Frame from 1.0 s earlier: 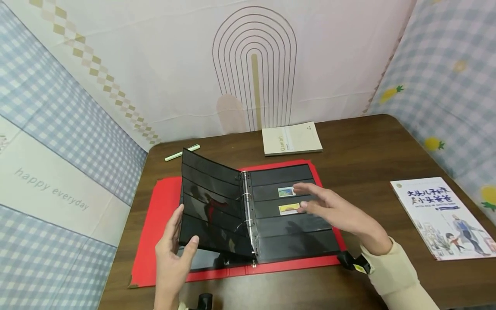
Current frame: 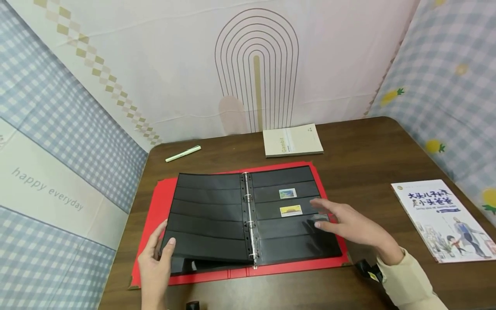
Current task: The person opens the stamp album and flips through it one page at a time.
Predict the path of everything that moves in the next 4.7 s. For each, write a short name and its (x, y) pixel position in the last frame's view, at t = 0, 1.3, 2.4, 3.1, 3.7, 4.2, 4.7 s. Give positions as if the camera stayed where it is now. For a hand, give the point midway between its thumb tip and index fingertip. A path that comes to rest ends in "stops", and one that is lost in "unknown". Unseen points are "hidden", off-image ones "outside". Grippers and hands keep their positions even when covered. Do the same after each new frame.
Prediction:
black album page with blue and yellow stamps: (292, 214) (292, 214) (290, 208) (294, 205) (289, 201) (285, 198) (283, 194)
left hand: (173, 228) (187, 243) (210, 246) (212, 249) unknown
right hand: (313, 212) (302, 183) (301, 185) (300, 183) (309, 174) (317, 185) (321, 185)

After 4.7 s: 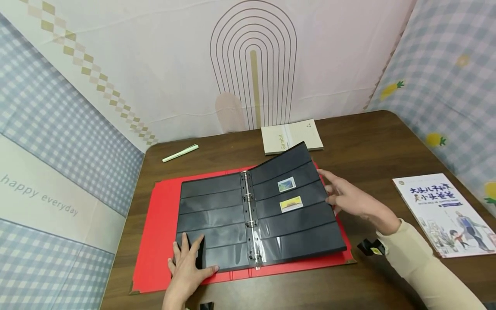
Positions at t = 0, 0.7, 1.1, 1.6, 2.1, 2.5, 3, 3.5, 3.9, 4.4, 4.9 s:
black album page with blue and yellow stamps: (293, 206) (291, 203) (287, 200) (281, 199) (277, 196) (270, 195) (266, 197) (258, 199) (254, 201) (245, 199) (234, 200)
right hand: (322, 183) (318, 175) (310, 172) (297, 169) (287, 164) (274, 161) (264, 158) (250, 161) (246, 163) (236, 167) (234, 169)

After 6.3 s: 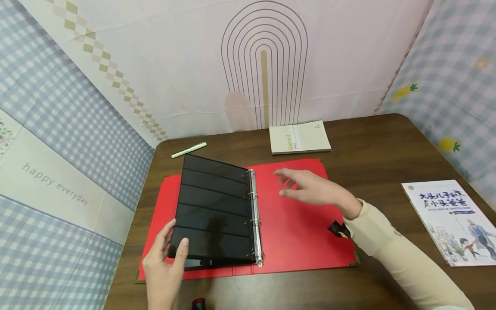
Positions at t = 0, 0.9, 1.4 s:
left hand: (184, 228) (179, 234) (185, 238)
right hand: (279, 186) (295, 201) (293, 205)

